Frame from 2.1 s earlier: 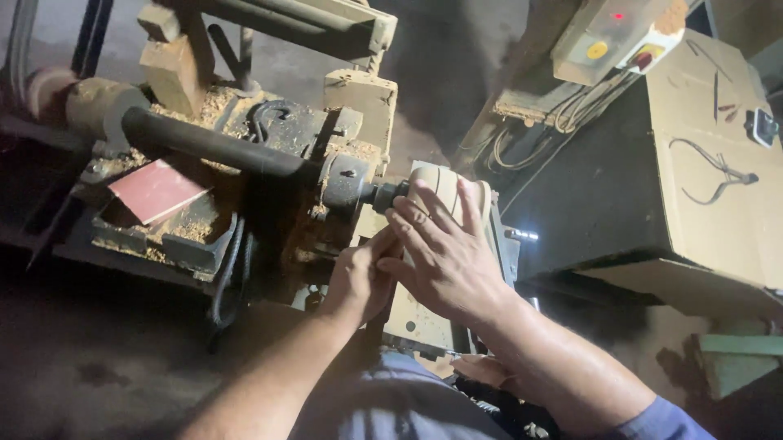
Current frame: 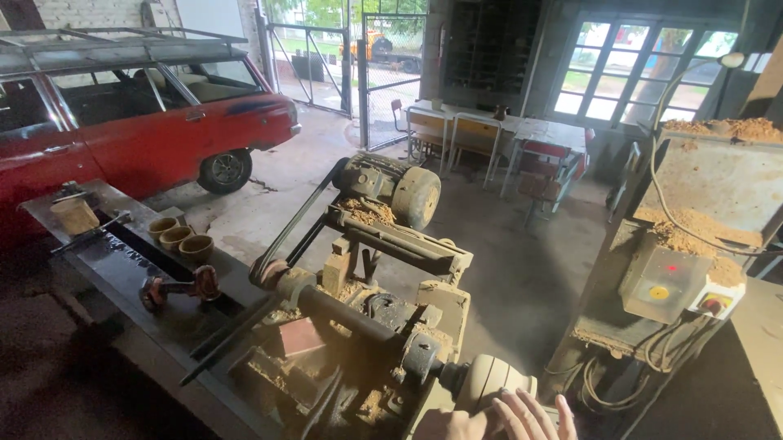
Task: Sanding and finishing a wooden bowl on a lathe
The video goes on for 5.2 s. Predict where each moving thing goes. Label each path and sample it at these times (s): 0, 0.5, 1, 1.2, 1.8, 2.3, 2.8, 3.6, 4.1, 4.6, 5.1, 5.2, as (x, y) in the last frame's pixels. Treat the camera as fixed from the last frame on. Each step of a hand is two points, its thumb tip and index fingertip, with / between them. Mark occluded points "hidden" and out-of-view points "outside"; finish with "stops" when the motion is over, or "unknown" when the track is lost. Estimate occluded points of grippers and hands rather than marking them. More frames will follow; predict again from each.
right hand: (505, 412)/(494, 400) (504, 412)/(498, 394) (460, 422)/(470, 385) (449, 418)/(460, 386) (447, 421)/(455, 383) (437, 422)/(445, 383) (457, 427)/(462, 395) (478, 434)/(482, 400) (481, 434)/(486, 399) (476, 432)/(481, 397) (481, 435)/(503, 406) outside/(495, 422)

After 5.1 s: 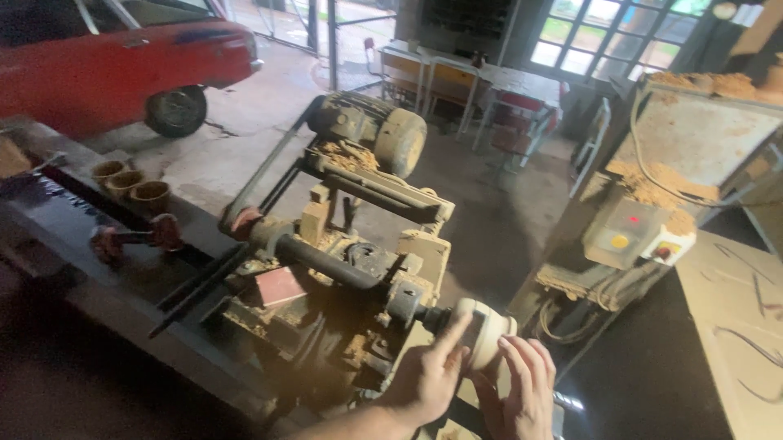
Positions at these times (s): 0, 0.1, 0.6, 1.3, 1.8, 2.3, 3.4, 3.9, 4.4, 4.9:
long sandpaper strip with blue backing: (471, 332) (470, 334) (483, 353) (463, 362) (479, 410) (503, 357) (499, 340) (498, 333) (500, 340) (499, 356)
left hand: (454, 356)/(467, 312) (475, 364)/(465, 309) (486, 382)/(475, 343) (455, 375)/(461, 348) (450, 406)/(443, 420) (468, 390)/(489, 358) (460, 380)/(492, 367) (495, 340)/(498, 341) (472, 406)/(484, 378) (456, 403)/(457, 406)
right hand: (474, 371)/(499, 345) (472, 380)/(489, 359) (473, 409)/(467, 358) (477, 391)/(467, 365) (511, 409)/(512, 404) (508, 337)/(515, 334) (495, 323)/(499, 314) (496, 318)/(508, 317) (500, 327)/(509, 313) (501, 328)/(507, 314)

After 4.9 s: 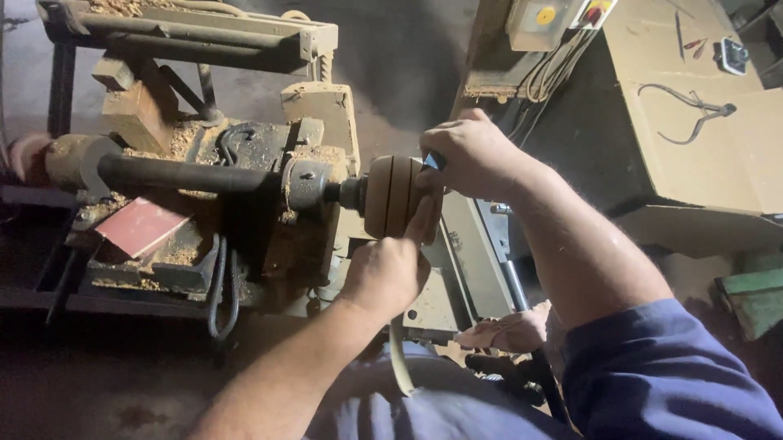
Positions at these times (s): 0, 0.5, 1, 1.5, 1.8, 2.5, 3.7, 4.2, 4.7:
long sandpaper strip with blue backing: (431, 210) (423, 245) (420, 214) (385, 216) (363, 204) (409, 203) (363, 199) (382, 197) (376, 190)
left hand: (401, 269)/(403, 270) (433, 270)/(438, 203) (396, 268)/(400, 258) (372, 258)/(372, 216) (364, 253)/(357, 214) (397, 267)/(406, 232) (356, 290)/(359, 275) (371, 226)/(369, 232) (351, 231)/(370, 228)
right hand: (424, 183)/(427, 164) (424, 192)/(434, 174) (411, 189)/(424, 171) (385, 178)/(411, 162) (360, 179)/(386, 162) (404, 174)/(421, 158) (358, 167)/(379, 148) (377, 168)/(397, 152) (373, 157)/(389, 146)

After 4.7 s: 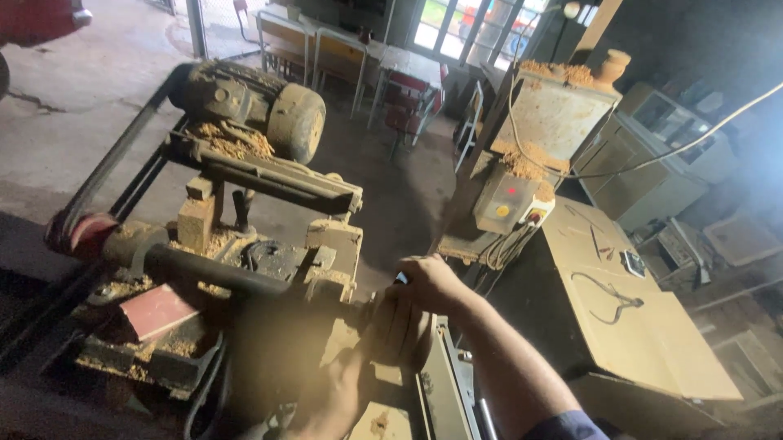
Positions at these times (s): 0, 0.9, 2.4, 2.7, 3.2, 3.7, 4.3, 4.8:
long sandpaper strip with blue backing: (382, 318) (427, 330) (413, 333) (409, 337) (422, 336) (419, 338) (422, 336) (427, 357)
left hand: (350, 352)/(364, 353) (398, 398)/(405, 364) (389, 386)/(398, 383) (394, 326)/(406, 314) (390, 415)/(387, 420) (394, 393)/(393, 390) (400, 382)/(403, 387) (393, 422)/(419, 374)
right hand: (390, 290)/(403, 284) (426, 309)/(437, 299) (411, 321)/(431, 314) (411, 325)/(429, 316) (417, 323)/(426, 308) (413, 323)/(428, 311) (419, 313)/(432, 306) (436, 341)/(445, 344)

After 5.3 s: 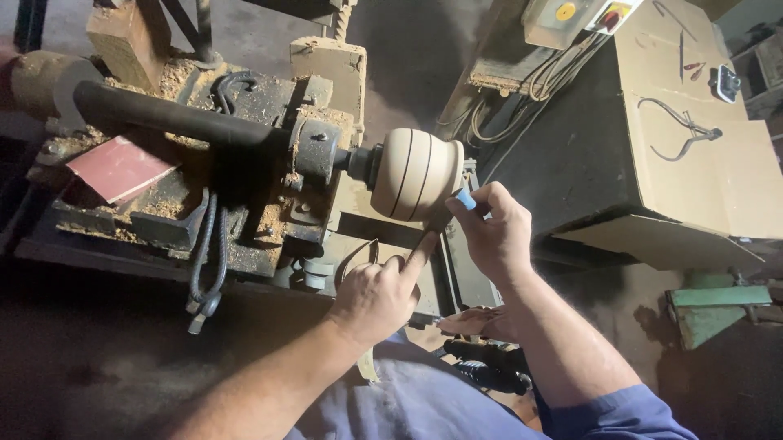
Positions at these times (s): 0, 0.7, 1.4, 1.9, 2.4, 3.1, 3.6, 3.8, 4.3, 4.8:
long sandpaper strip with blue backing: (440, 220) (421, 251) (439, 238) (447, 200) (450, 179) (451, 180) (451, 180) (447, 175) (410, 170) (362, 175)
left hand: (404, 288)/(432, 240) (405, 257)/(405, 240) (438, 266)/(417, 231) (423, 241)/(437, 204) (437, 232)/(442, 192) (438, 226)/(442, 185) (436, 226)/(441, 205) (427, 221)/(438, 187) (391, 224)/(403, 180) (355, 233)/(359, 179)
right hand: (454, 202)/(465, 201) (439, 264)/(433, 266) (450, 248)/(449, 238) (463, 165)/(470, 158) (450, 143)/(459, 141) (450, 139)/(463, 147) (454, 139)/(468, 147) (443, 139)/(456, 142) (409, 139)/(418, 130) (364, 141)/(381, 132)

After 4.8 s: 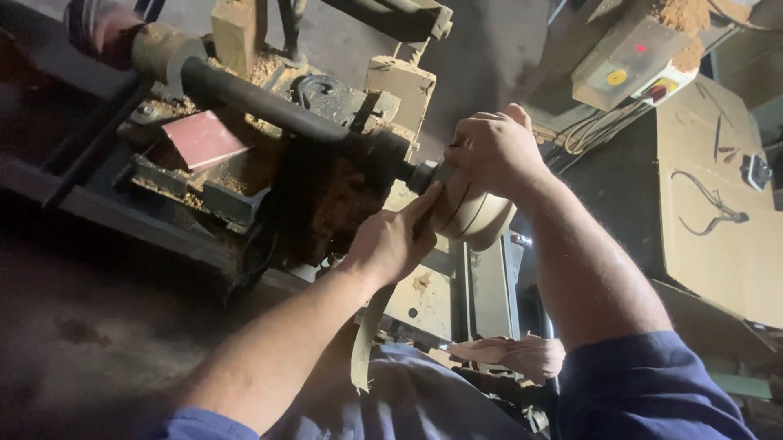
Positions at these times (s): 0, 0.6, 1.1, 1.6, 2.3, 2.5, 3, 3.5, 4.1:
long sandpaper strip with blue backing: (437, 186) (456, 184) (509, 207) (513, 204) (500, 200) (479, 189) (453, 192) (502, 207) (499, 212)
left hand: (425, 237)/(435, 189) (445, 240)/(458, 205) (477, 262)/(487, 248) (488, 261)/(509, 209) (471, 259)/(490, 221) (452, 252)/(467, 217) (433, 248)/(439, 195) (476, 262)/(498, 215) (468, 271)/(499, 223)
right hand: (443, 156)/(459, 151) (465, 157)/(473, 150) (510, 178)/(521, 174) (514, 174)/(529, 183) (502, 169)/(511, 167) (485, 164)/(496, 159) (457, 161)/(473, 150) (498, 189)/(520, 176) (505, 189)/(519, 182)

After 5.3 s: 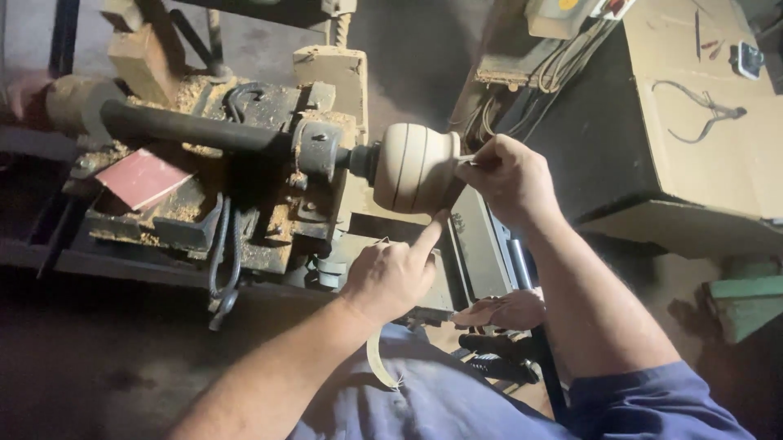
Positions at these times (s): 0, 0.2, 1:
long sandpaper strip with blue backing: (451, 196) (454, 198) (442, 278)
left hand: (428, 262)/(445, 224) (429, 261)/(452, 218) (434, 253)/(419, 224)
right hand: (461, 173)/(474, 164) (467, 175)/(476, 169) (461, 314)/(451, 317)

